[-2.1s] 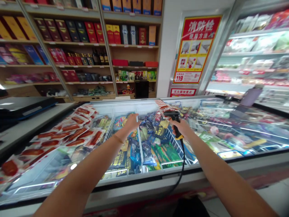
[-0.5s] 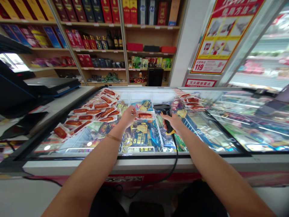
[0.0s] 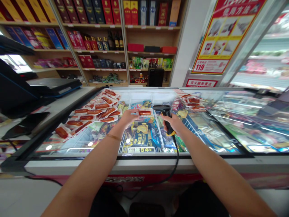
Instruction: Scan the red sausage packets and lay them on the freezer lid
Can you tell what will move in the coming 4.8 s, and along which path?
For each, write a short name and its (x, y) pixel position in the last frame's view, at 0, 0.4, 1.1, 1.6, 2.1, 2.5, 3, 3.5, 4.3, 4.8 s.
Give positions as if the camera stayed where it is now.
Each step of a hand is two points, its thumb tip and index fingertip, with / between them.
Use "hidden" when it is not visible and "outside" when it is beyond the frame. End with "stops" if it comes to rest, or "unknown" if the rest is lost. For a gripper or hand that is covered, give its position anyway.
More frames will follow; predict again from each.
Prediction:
black and yellow barcode scanner: (167, 116) (162, 118) (159, 120) (190, 109) (215, 110) (187, 108) (165, 114) (167, 114) (164, 117) (156, 121)
red sausage packet: (144, 113) (139, 103) (139, 103) (160, 104) (195, 99) stops
red sausage packet: hidden hidden hidden hidden hidden hidden hidden (145, 111) (140, 113) (137, 107)
left hand: (140, 117)/(140, 111) (135, 111)/(135, 102) (134, 111)/(135, 102) (156, 110)/(156, 102) (194, 104)/(197, 97) (151, 106)/(151, 99) (114, 110)/(116, 109) (147, 114)/(146, 110) (138, 114)/(135, 113) (133, 108)/(132, 108)
right hand: (160, 116)/(163, 117) (158, 119)/(161, 121) (154, 124)/(156, 124) (183, 110)/(185, 110) (209, 110)/(212, 111) (180, 107)/(184, 108) (159, 112)/(163, 114) (162, 113)/(166, 115) (158, 117)/(160, 117) (151, 124)/(154, 123)

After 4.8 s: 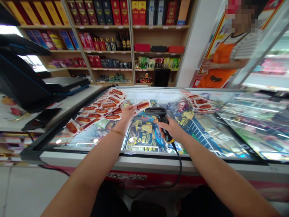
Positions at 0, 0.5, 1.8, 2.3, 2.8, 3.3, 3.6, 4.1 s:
black and yellow barcode scanner: (161, 120) (161, 120) (226, 110) (179, 107) (173, 113) (171, 115) (170, 116) (165, 119)
red sausage packet: (142, 105) (142, 105) (202, 94) hidden hidden hidden hidden hidden
red sausage packet: hidden hidden hidden hidden hidden (140, 114) (141, 112) (143, 107)
right hand: (157, 123)/(159, 122) (156, 123)/(157, 122) (217, 109)/(220, 111) (174, 107)/(177, 108) (168, 113)/(170, 115) (166, 115)/(169, 117) (164, 116)/(167, 118) (160, 121)/(163, 121)

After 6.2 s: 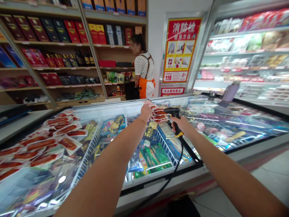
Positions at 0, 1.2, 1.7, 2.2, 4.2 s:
black and yellow barcode scanner: (175, 118) (126, 136) (125, 136) (124, 137) (109, 147)
red sausage packet: (69, 144) hidden (87, 152) hidden hidden
left hand: (150, 107)/(151, 104) (83, 143)/(81, 134) (88, 137)/(88, 138) unknown
right hand: (169, 118)/(173, 120) (119, 135)/(124, 137) (118, 136)/(122, 137) (117, 138)/(121, 138) (102, 154)/(109, 151)

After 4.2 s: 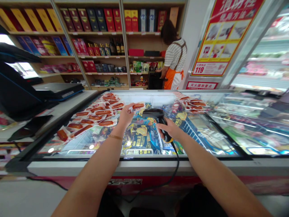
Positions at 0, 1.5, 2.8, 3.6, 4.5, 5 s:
black and yellow barcode scanner: (159, 121) (209, 104) (168, 116) (168, 117) (166, 118) (162, 120)
red sausage packet: (117, 106) (117, 106) (119, 105) (144, 112) (143, 108) (142, 106)
right hand: (155, 125)/(157, 125) (201, 103)/(205, 105) (164, 116)/(166, 117) (164, 116)/(165, 116) (161, 119)/(163, 120) (158, 123)/(161, 123)

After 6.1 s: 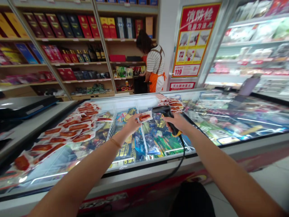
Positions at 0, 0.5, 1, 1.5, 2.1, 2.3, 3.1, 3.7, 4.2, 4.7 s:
black and yellow barcode scanner: (168, 117) (202, 113) (164, 114) (146, 121) (143, 125) (142, 125) (136, 128) (138, 126) (195, 114) (187, 116)
red sausage packet: (144, 117) (183, 115) (183, 118) stops
red sausage packet: (104, 119) (104, 119) (104, 119) (112, 119) (125, 122) (125, 120) (121, 115) (123, 116) (170, 112) (177, 115)
left hand: (142, 125)/(143, 114) (176, 115)/(178, 110) (124, 120)/(123, 114) (112, 121)/(113, 119) (120, 126)/(118, 125) (118, 120)/(118, 121) (115, 116)/(115, 118) (118, 118)/(118, 118) (165, 112)/(163, 113) unknown
right hand: (161, 119)/(164, 119) (196, 114)/(200, 115) (159, 114)/(162, 115) (141, 122)/(144, 123) (138, 126)/(141, 126) (137, 127)/(140, 127) (131, 133)/(135, 131) (134, 130)/(137, 129) (187, 114)/(192, 115) (181, 116)/(185, 117)

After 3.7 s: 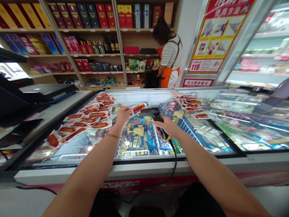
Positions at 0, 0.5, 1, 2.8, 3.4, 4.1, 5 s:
black and yellow barcode scanner: (156, 119) (221, 112) (210, 114) (156, 118) (157, 118) (154, 119) (153, 119)
red sausage packet: (139, 108) (189, 109) (196, 112) stops
red sausage packet: (100, 125) (100, 125) (100, 125) (138, 120) (139, 116) (134, 107) (135, 107)
left hand: (134, 109)/(133, 110) (182, 108)/(180, 109) unknown
right hand: (152, 122)/(155, 122) (211, 111)/(217, 114) (203, 113)/(207, 115) (151, 118)/(154, 119) (152, 118)/(154, 118) (148, 121)/(153, 122) (148, 122)/(151, 122)

